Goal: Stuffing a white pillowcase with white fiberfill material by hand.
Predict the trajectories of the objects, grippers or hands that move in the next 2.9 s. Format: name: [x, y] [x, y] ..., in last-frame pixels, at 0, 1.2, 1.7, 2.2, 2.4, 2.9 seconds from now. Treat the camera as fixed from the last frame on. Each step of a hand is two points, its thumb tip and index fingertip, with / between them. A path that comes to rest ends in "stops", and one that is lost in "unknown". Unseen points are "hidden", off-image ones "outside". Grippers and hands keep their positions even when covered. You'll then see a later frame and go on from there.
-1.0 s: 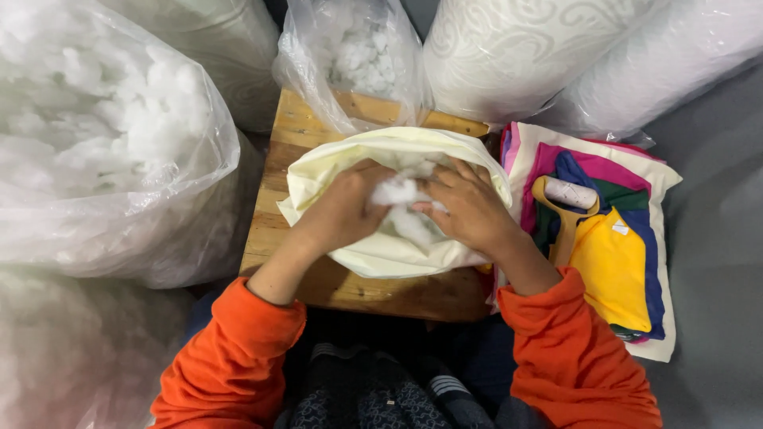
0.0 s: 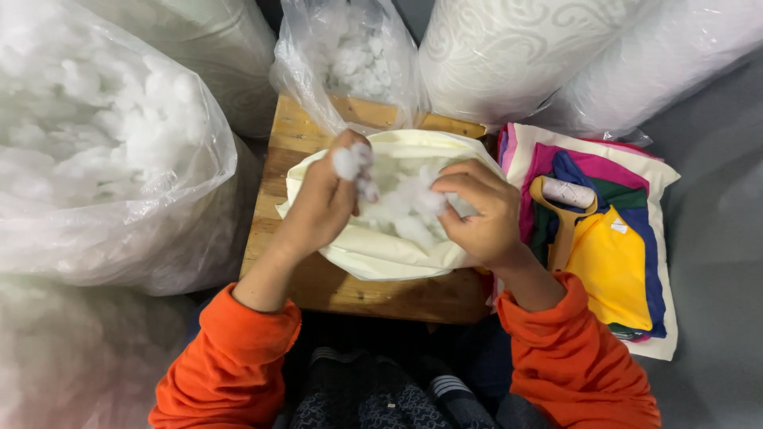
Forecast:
cream-white pillowcase: [393, 207] [393, 207] [397, 207] [409, 206] [419, 209] [417, 227]
clump of white fiberfill: [408, 200] [425, 215] [403, 205] [418, 207] [427, 213] hidden
left hand: [349, 162]/[370, 160] [405, 209]/[412, 179] [290, 155]/[287, 149] [314, 173]/[329, 180] [312, 187]/[323, 176] [235, 178]/[233, 178]
right hand: [436, 188]/[429, 194] [430, 265]/[423, 197] [517, 184]/[505, 187] [489, 224]/[477, 199] [528, 203]/[528, 186] [617, 219]/[621, 213]

